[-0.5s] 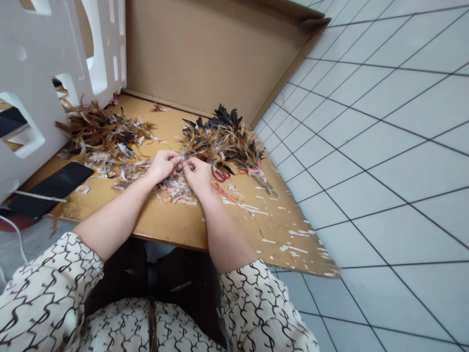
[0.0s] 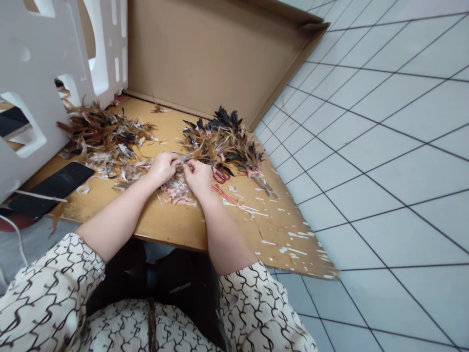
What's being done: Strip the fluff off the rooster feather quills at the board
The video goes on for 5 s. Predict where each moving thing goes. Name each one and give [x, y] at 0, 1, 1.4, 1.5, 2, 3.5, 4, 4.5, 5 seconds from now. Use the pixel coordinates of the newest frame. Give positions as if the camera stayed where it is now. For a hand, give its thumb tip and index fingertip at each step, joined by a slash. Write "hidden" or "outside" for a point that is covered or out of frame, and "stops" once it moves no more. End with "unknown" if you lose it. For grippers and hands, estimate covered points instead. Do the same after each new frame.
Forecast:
bunch of black and brown rooster feathers: [191, 155] [203, 162] [189, 151] [189, 150] [189, 166] [188, 165] [188, 159] stops
piece of red string: [182, 164] [204, 177] [179, 164] [178, 163] [186, 165] [183, 161] stops
left hand: [179, 162]/[180, 169] [189, 164]/[187, 170] [177, 156]/[176, 163] [176, 156]/[177, 162] [177, 171]/[183, 175] [186, 163]/[181, 163] [189, 164]/[184, 165] [185, 163]/[186, 166] [182, 162]/[188, 164]
right hand: [183, 165]/[181, 168] [187, 163]/[192, 168] [175, 164]/[178, 169] [175, 165]/[178, 170] [187, 165]/[186, 170] [185, 157]/[185, 165] [186, 156]/[188, 159] [182, 160]/[182, 160] [182, 161]/[184, 158]

